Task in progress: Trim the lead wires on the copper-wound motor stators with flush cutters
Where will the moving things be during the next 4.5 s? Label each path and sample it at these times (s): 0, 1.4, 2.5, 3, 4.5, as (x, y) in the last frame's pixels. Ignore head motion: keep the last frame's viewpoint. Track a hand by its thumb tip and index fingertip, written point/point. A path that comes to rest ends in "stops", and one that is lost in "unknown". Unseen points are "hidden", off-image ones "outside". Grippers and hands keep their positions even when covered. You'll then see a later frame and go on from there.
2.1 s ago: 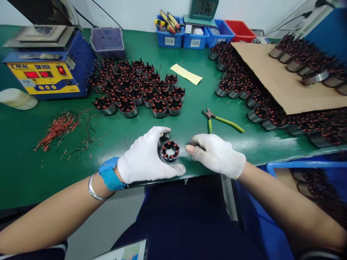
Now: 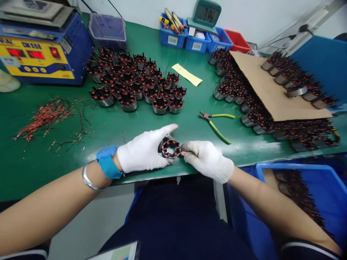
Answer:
copper-wound motor stator: (171, 149) (176, 150) (175, 150) (174, 151) (182, 151)
left hand: (173, 160)/(178, 125) (178, 157)/(181, 145) (178, 152)/(180, 149) (174, 155)/(181, 150) unknown
right hand: (184, 153)/(181, 153) (198, 151)/(197, 153) (186, 145)/(190, 144) (187, 158)/(188, 159) (194, 151)/(198, 157)

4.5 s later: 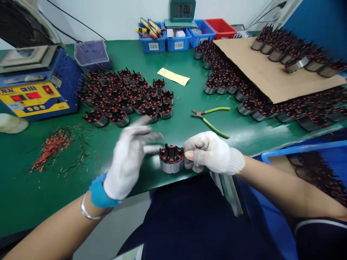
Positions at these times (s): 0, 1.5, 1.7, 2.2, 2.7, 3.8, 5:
copper-wound motor stator: (171, 158) (161, 162) (163, 164) (147, 150) (149, 146) (134, 156) (244, 128)
green-handled flush cutters: (207, 116) (207, 116) (207, 116) (207, 116) (193, 129) (166, 158) (274, 129)
right hand: (183, 157)/(189, 162) (185, 163)/(182, 148) (184, 158)/(184, 157) (193, 146)/(202, 116) (198, 136)/(203, 130) (169, 174)/(163, 165) (254, 137)/(281, 110)

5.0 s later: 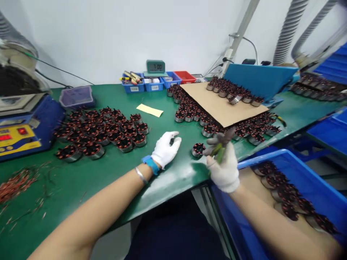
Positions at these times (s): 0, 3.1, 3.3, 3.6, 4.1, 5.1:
copper-wound motor stator: (125, 144) (125, 144) (125, 144) (125, 144) (125, 144) (151, 177)
green-handled flush cutters: (219, 149) (169, 153) stops
right hand: (207, 157)/(217, 136) (221, 106)/(229, 103) (213, 108)/(219, 103) (178, 172)/(170, 163) (158, 180)/(152, 158) (158, 170)/(164, 171)

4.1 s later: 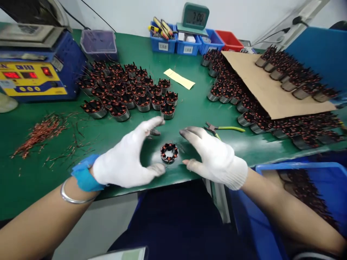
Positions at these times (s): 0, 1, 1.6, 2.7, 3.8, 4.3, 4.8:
left hand: (163, 163)/(165, 120) (170, 164)/(177, 133) (179, 160)/(168, 124) (176, 168)/(174, 130) (177, 168)/(169, 147) (179, 164)/(176, 148) (177, 161)/(176, 150)
right hand: (186, 159)/(182, 134) (185, 149)/(188, 151) (183, 143)/(181, 144) (190, 145)/(188, 148) (192, 168)/(192, 157) (188, 156)/(193, 159) (183, 152)/(186, 150)

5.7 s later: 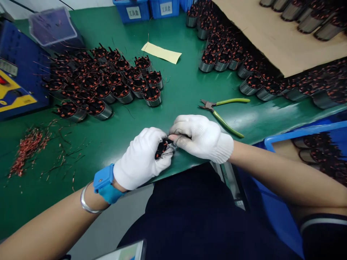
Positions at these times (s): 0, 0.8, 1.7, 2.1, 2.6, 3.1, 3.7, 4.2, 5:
copper-wound motor stator: (164, 148) (163, 149) (162, 147) (162, 147) (163, 149) (162, 149) (162, 146) (157, 143) (160, 147)
left hand: (170, 151)/(166, 143) (169, 149)/(169, 146) (166, 150)/(168, 143) (165, 152)/(166, 143) (166, 150)/(167, 148) (166, 150)/(166, 148) (165, 151)/(164, 137) (145, 129)/(162, 132) (148, 126)/(168, 156)
right hand: (172, 141)/(171, 138) (177, 147)/(176, 148) (166, 148)/(173, 152) (170, 147)/(175, 151) (173, 145)/(176, 143) (163, 153)/(174, 149) (167, 151)/(173, 152) (168, 144)/(174, 146) (175, 143)/(181, 148)

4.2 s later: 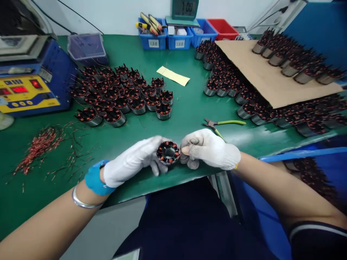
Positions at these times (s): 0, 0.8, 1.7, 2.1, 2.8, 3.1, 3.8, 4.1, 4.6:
copper-wound motor stator: (169, 152) (172, 156) (169, 168) (166, 158) (155, 152) (153, 150) stops
green-handled flush cutters: (216, 126) (216, 126) (216, 126) (216, 126) (216, 126) (216, 126) (222, 134) (222, 135) (189, 161)
left hand: (161, 140)/(171, 143) (164, 137)/(177, 166) (160, 161)/(155, 166) (176, 162)/(168, 145) (160, 156)/(160, 152) (164, 152)/(161, 154) (165, 149)/(162, 151) stops
right hand: (180, 154)/(183, 157) (185, 154)/(189, 159) (181, 159)/(185, 164) (180, 154)/(181, 160) (212, 139)/(213, 124) (226, 148)/(227, 115) (238, 157)/(237, 121) (231, 145)/(235, 138) (195, 180)/(189, 172)

